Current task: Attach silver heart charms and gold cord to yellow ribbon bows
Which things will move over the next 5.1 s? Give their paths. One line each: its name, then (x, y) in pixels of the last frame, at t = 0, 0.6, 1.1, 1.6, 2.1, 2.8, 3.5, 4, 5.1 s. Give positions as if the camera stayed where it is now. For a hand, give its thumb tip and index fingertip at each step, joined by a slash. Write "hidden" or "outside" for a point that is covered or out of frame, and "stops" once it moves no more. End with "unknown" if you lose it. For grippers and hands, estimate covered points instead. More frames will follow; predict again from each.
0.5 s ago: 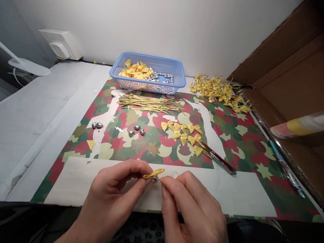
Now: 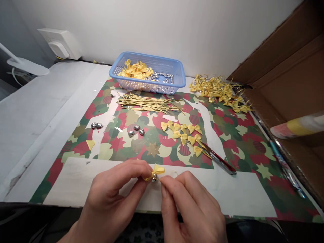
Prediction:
yellow ribbon bow: (155, 171) (156, 170) (157, 173) (157, 176) (157, 177) (154, 175) (154, 190) (160, 177) (152, 176)
silver heart charm: (154, 178) (154, 178) (155, 180) hidden hidden (153, 184) hidden hidden (152, 169)
sewing needle with thread: (158, 178) (158, 177) hidden hidden hidden hidden hidden (185, 133) hidden
left hand: (140, 175)/(153, 178) (141, 176)/(154, 177) (141, 178)/(153, 183) (144, 182)/(154, 191) (145, 185)/(149, 192) (146, 180)/(145, 178) (147, 184)/(166, 187) (158, 174)/(155, 182) (151, 168)/(152, 175)
right hand: (170, 185)/(160, 182) (170, 183)/(159, 177) (176, 185)/(161, 179) (167, 181)/(160, 188) (168, 182)/(155, 186) (162, 181)/(153, 186) (161, 174)/(162, 190) (186, 120)/(185, 136) (168, 178)/(158, 179)

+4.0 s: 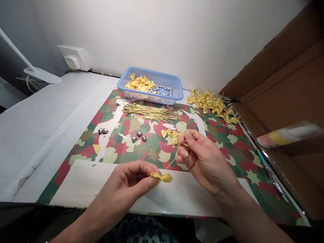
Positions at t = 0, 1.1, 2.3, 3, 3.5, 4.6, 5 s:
yellow ribbon bow: (161, 178) (155, 176) (157, 178) (156, 178) (155, 179) (156, 184) (164, 188)
silver heart charm: hidden (155, 170) (151, 175) (149, 175) (147, 174) (151, 195) (161, 200)
sewing needle with thread: (183, 139) hidden hidden hidden hidden hidden (162, 176)
left hand: (160, 175)/(158, 182) (155, 168)/(155, 175) (157, 173)/(155, 175) (156, 173)/(155, 178) (153, 172)/(152, 176) (152, 184)/(149, 195) (159, 188)/(157, 190)
right hand: (184, 129)/(183, 142) (169, 178)/(162, 177) (165, 169)/(166, 184) (172, 170)/(167, 180) (159, 177)/(161, 193) (157, 178)/(153, 192) (163, 169)/(163, 182)

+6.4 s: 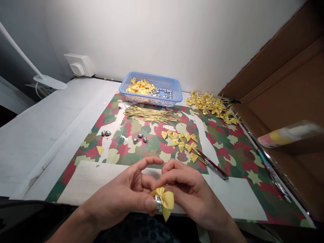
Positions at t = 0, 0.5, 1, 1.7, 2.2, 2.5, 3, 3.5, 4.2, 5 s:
yellow ribbon bow: (165, 199) (164, 187) (158, 167) stops
silver heart charm: (157, 202) (161, 192) (156, 172) stops
gold cord piece: hidden hidden hidden hidden (169, 149) (184, 175) (174, 198) (169, 193) (163, 187) (157, 187)
sewing needle with thread: hidden hidden (172, 165) (184, 172) (190, 168) (194, 169) (201, 170) (192, 160) (161, 173) (157, 180)
left hand: (161, 206)/(164, 168) (162, 184)/(167, 183) (153, 163)/(158, 159) (162, 117)/(161, 112) (168, 132)/(171, 137) (175, 174)/(179, 177) (156, 191)/(150, 192) (148, 199)/(145, 199) (159, 178)/(162, 183) (154, 182)/(161, 181)
right hand: (163, 186)/(156, 194) (177, 179)/(174, 194) (176, 165)/(167, 160) (192, 173)/(185, 173) (202, 165)/(182, 164) (197, 170)/(187, 180) (196, 173)/(186, 185) (192, 161)/(187, 169) (170, 175)/(161, 176) (167, 179)/(159, 185)

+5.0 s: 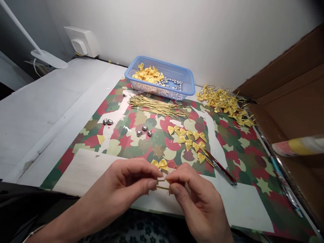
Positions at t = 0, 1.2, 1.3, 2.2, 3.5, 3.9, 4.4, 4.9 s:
gold cord piece: (162, 188) (162, 193) (161, 196) (157, 194) (162, 195) (162, 193) (160, 195) (160, 197)
sewing needle with thread: (162, 180) (158, 182) (159, 183) (160, 188) hidden hidden hidden hidden
left hand: (159, 181)/(167, 182) (165, 192)/(159, 183) (165, 197)/(159, 184) (162, 203)/(160, 188) (162, 200)/(160, 218) (162, 191)/(160, 211) (158, 189)/(152, 212) (157, 197)/(159, 212)
right hand: (173, 180)/(165, 186) (171, 189)/(159, 187) (171, 190)/(160, 190) (177, 196)/(162, 186) (165, 186)/(168, 205) (168, 183)/(162, 201) (166, 186)/(169, 206) (168, 187)/(171, 207)

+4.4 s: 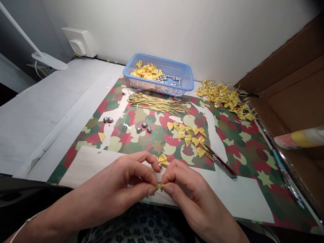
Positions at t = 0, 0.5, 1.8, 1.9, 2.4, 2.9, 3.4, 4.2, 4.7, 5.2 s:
yellow ribbon bow: (162, 160) (162, 160) (165, 158) (171, 164) (171, 167) (171, 169) (170, 168) (167, 167) (166, 170) (169, 169)
gold cord piece: (159, 187) (159, 189) (163, 176) (163, 180) (166, 176) (167, 177) (169, 178) (173, 181) (170, 177) (175, 183)
sewing needle with thread: hidden hidden (181, 181) (182, 181) (182, 165) (181, 163) (182, 164) hidden hidden hidden
left hand: (157, 182)/(151, 203) (157, 190)/(158, 203) (163, 158)/(169, 164) (168, 161)/(174, 170) (168, 163)/(178, 174) (166, 165)/(180, 173) (170, 170)/(175, 177) (168, 169)/(167, 171) (166, 171)/(169, 176) (172, 171)/(168, 172)
right hand: (165, 178)/(168, 198) (166, 180)/(170, 198) (177, 178)/(181, 197) (176, 178)/(178, 195) (183, 172)/(175, 178) (183, 170)/(175, 177) (180, 171)/(174, 179) (220, 156)/(221, 140) unknown

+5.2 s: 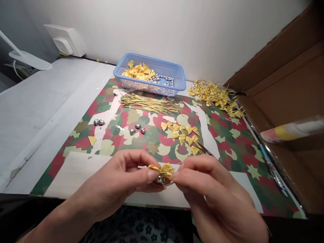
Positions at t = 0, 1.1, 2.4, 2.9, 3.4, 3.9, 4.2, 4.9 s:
left hand: (165, 172)/(161, 174) (161, 170)/(157, 170) (163, 166)/(158, 167) (163, 168)/(157, 169) (164, 169)/(157, 170) (165, 168)/(156, 168) (164, 169)/(156, 169) (161, 173)/(155, 170)

